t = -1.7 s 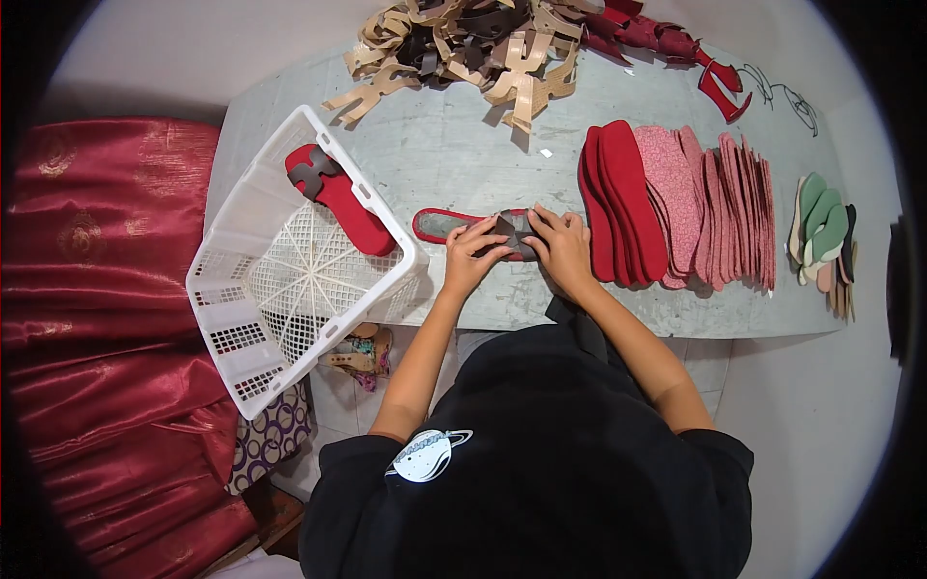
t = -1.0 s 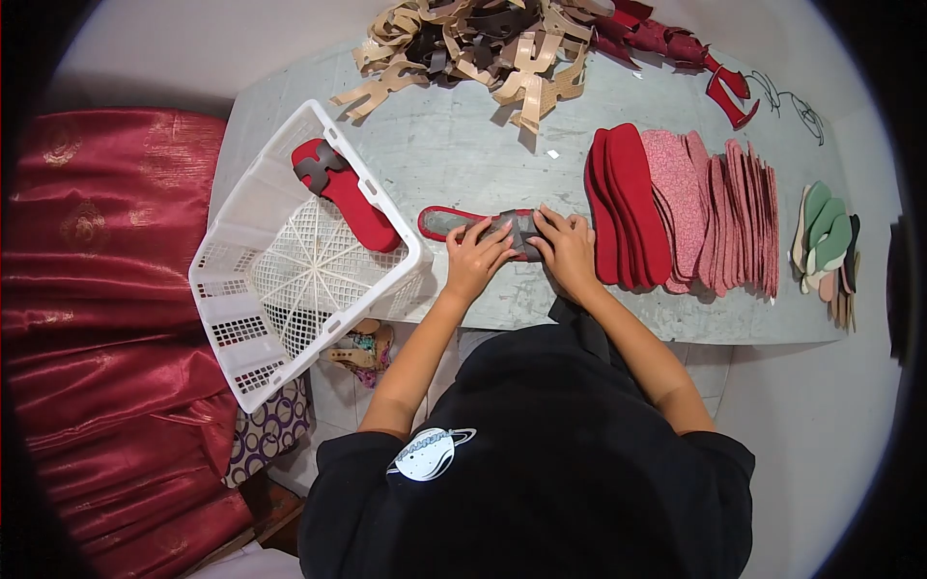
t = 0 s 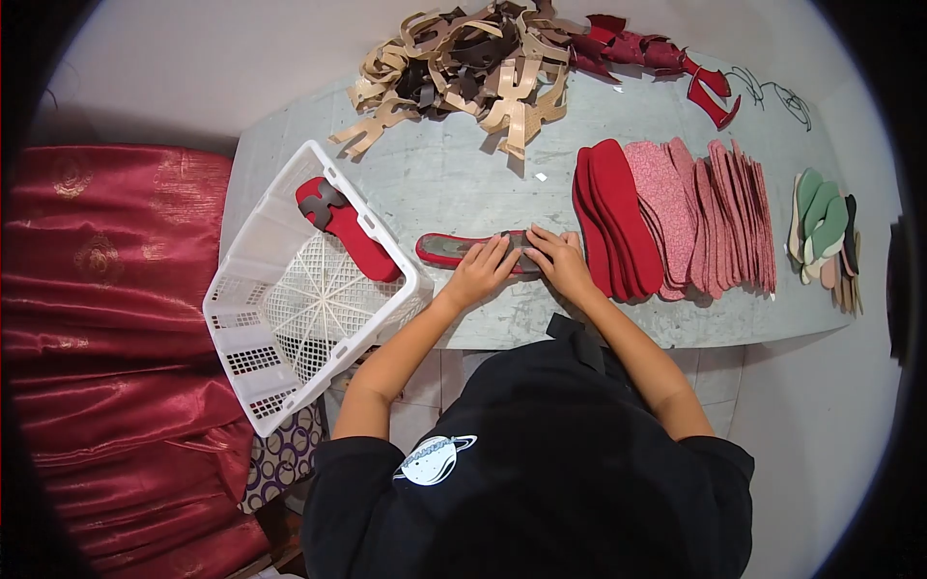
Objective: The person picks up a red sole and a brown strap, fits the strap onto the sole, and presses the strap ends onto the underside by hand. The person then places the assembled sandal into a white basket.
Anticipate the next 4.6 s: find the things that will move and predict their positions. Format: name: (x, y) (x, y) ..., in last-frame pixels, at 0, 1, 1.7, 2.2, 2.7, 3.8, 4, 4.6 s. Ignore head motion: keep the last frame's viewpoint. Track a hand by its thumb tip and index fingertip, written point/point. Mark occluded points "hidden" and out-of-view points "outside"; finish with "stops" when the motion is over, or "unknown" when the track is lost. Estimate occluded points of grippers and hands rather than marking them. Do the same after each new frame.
red sandal with brown strap: (488, 253) (501, 237) (525, 228) (522, 245) (502, 252) (334, 223) (335, 220) (340, 228)
left hand: (509, 271)/(515, 248) (511, 241)/(525, 224) (526, 220)/(523, 207) (515, 223)/(518, 212) (482, 226)/(485, 211) (284, 202)/(294, 197) (292, 202)/(301, 208) (317, 200)/(323, 208)
right hand: (530, 252)/(530, 235) (554, 222)/(539, 222) (551, 244)/(543, 196) (540, 234)/(527, 200) (520, 238)/(502, 207) (368, 226)/(369, 168) (371, 263)/(357, 219) (361, 321)/(356, 280)

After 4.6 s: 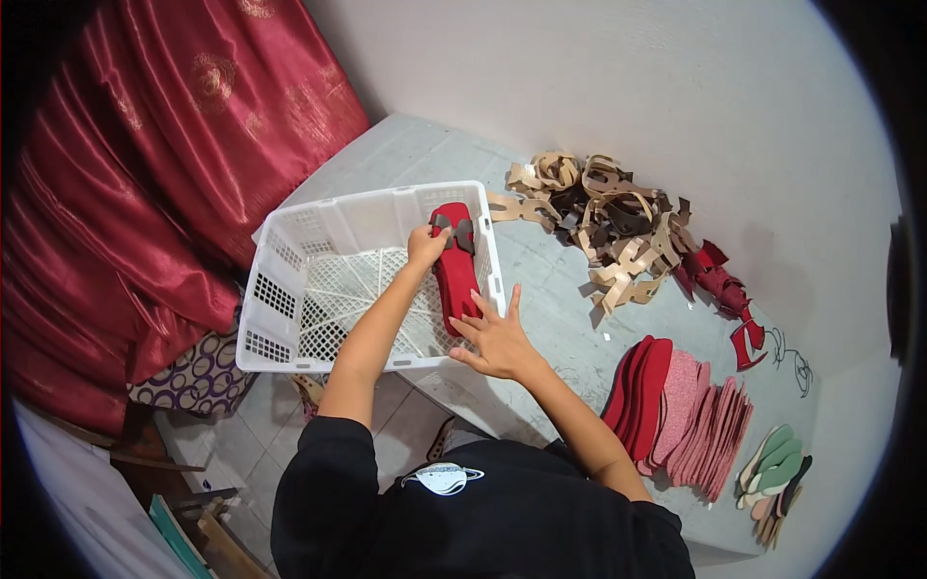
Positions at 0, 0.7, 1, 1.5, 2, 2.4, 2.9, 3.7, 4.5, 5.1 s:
red sole: (653, 400) (653, 400) (653, 400) (653, 400) (653, 400) (653, 400) (654, 390) (651, 391) (664, 372) (602, 270)
left hand: (448, 229)/(444, 239) (452, 229)/(437, 225) (451, 232)/(437, 228) (444, 234)/(434, 220) (434, 219)/(426, 202) (579, 286)/(594, 250) (648, 372)/(641, 351) (643, 371)/(637, 364) (649, 359)/(648, 366) (593, 251)/(601, 261)
right hand: (449, 353)/(456, 317) (445, 358)/(457, 321) (446, 354)/(456, 321) (445, 354)/(458, 324) (458, 345)/(461, 321) (632, 338)/(627, 321) (658, 419)/(665, 413) (633, 425)/(662, 417) (637, 407)/(670, 407) (619, 317)/(644, 293)

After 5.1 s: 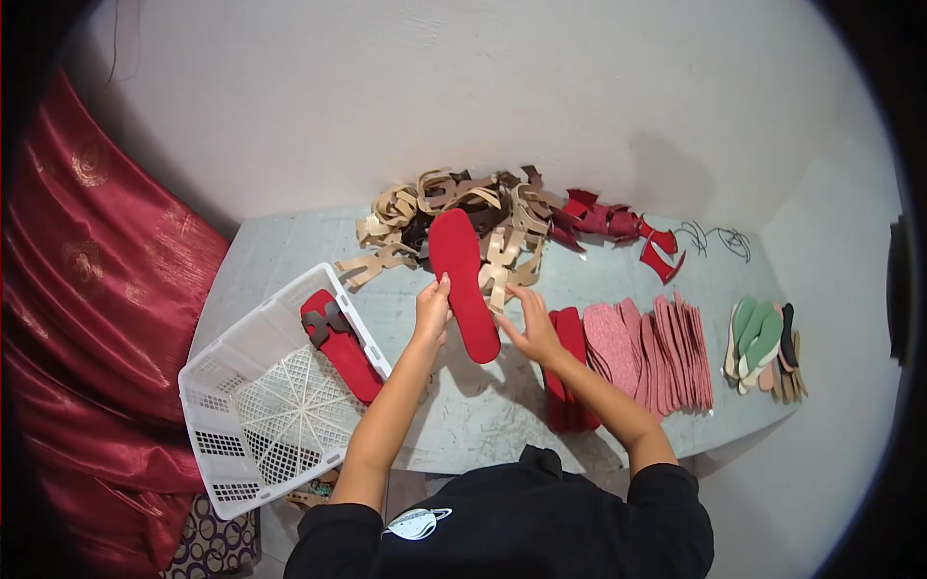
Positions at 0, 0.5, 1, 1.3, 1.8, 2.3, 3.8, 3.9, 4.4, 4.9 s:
red sole: (463, 285) (426, 269) (433, 271) (459, 285) (492, 315) (500, 314) (492, 309) stops
brown H-shaped strap: hidden hidden (469, 215) (515, 220) (566, 286) (507, 271) (497, 271) (496, 272) (485, 281) (489, 279)
left hand: (444, 274)/(458, 278) (403, 263)/(416, 265) (410, 260)/(425, 261) (440, 267)/(455, 271) (485, 296)/(496, 298) (498, 303)/(507, 297) (484, 284)/(498, 297) (484, 285)/(498, 297) (482, 285)/(494, 301) (483, 284)/(489, 283)
right hand: (498, 321)/(511, 286) (491, 246)/(482, 231) (492, 218)/(481, 214) (538, 221)/(536, 203) (589, 280)/(583, 269) (541, 302)/(542, 282) (529, 315)/(527, 293) (529, 316)/(526, 293) (521, 323)/(519, 299) (523, 325)/(520, 298)

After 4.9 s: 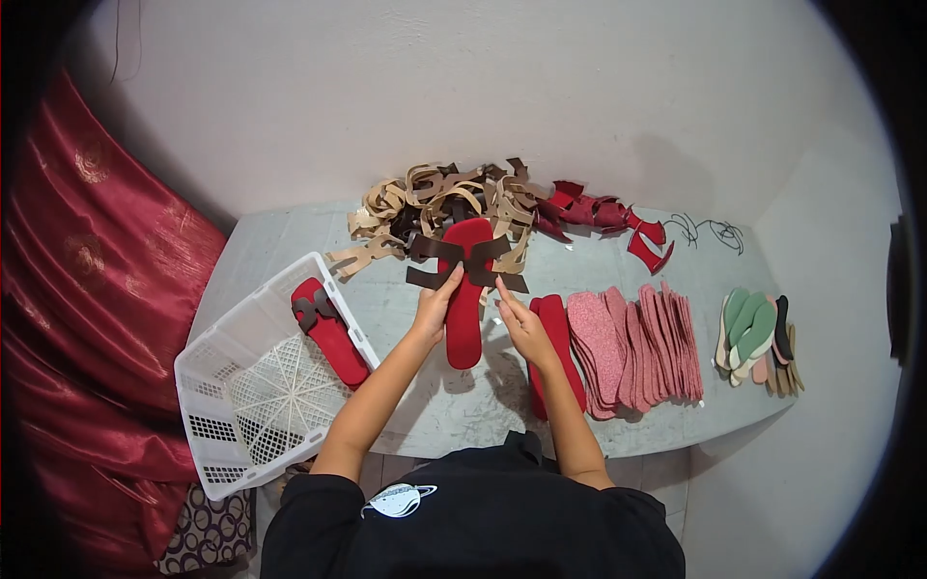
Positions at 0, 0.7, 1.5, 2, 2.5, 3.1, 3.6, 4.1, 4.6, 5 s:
red sole: (465, 294) (475, 351) (459, 377) stops
brown H-shaped strap: (466, 263) (491, 345) (484, 377) stops
left hand: (460, 267)/(467, 267) (479, 358)/(491, 334) (475, 386)/(489, 370) stops
right hand: (500, 308)/(498, 282) (520, 344)/(507, 337) (522, 409)/(510, 392) (509, 415)/(504, 403) (507, 411)/(506, 407) (501, 379)/(504, 375) (500, 380)/(505, 374) (501, 377)/(505, 367) (502, 399)/(500, 385) (501, 391)/(498, 381)

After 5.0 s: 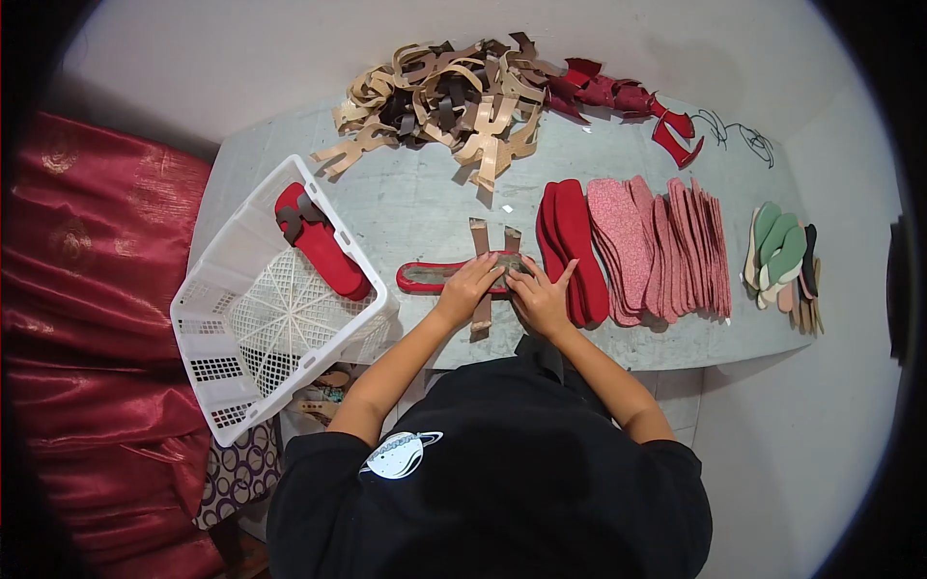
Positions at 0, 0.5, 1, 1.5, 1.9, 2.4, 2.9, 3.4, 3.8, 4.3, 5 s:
left hand: (488, 284)/(500, 266) (473, 292)/(500, 258) (503, 243)/(506, 210) (513, 236)/(500, 231) (508, 234)/(498, 234) (509, 251)/(502, 252) (507, 265)/(510, 257) (506, 275)/(513, 261) (499, 280)/(511, 259) (500, 298)/(508, 267) (503, 301)/(508, 268)

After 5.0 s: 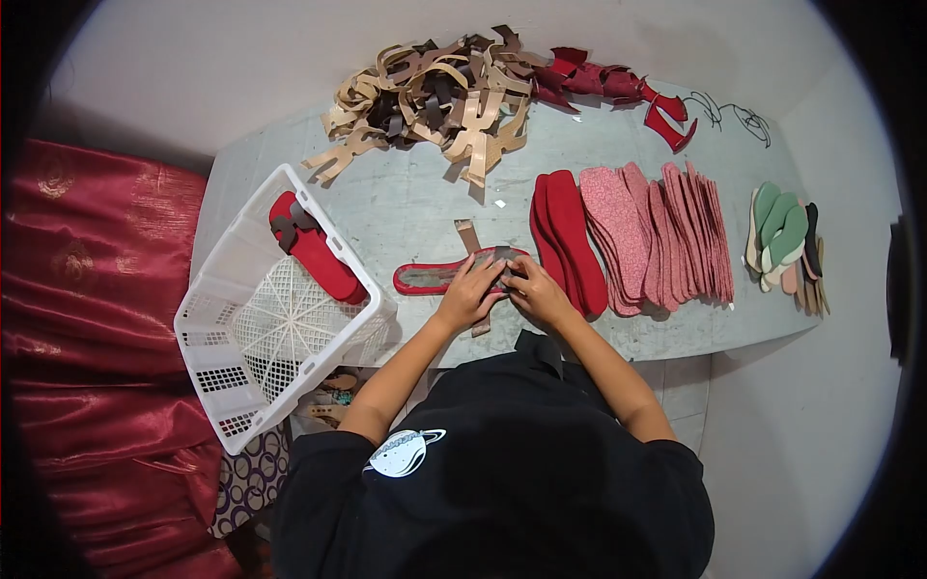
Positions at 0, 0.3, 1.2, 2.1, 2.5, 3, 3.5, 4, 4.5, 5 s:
left hand: (500, 297)/(502, 264) (501, 295)/(502, 263) (461, 318)/(477, 279) (472, 305)/(483, 273) (474, 297)/(484, 269) (479, 293)/(487, 268) (489, 300)/(486, 270) (488, 300)/(478, 279) (491, 296)/(466, 261) (489, 301)/(479, 292)

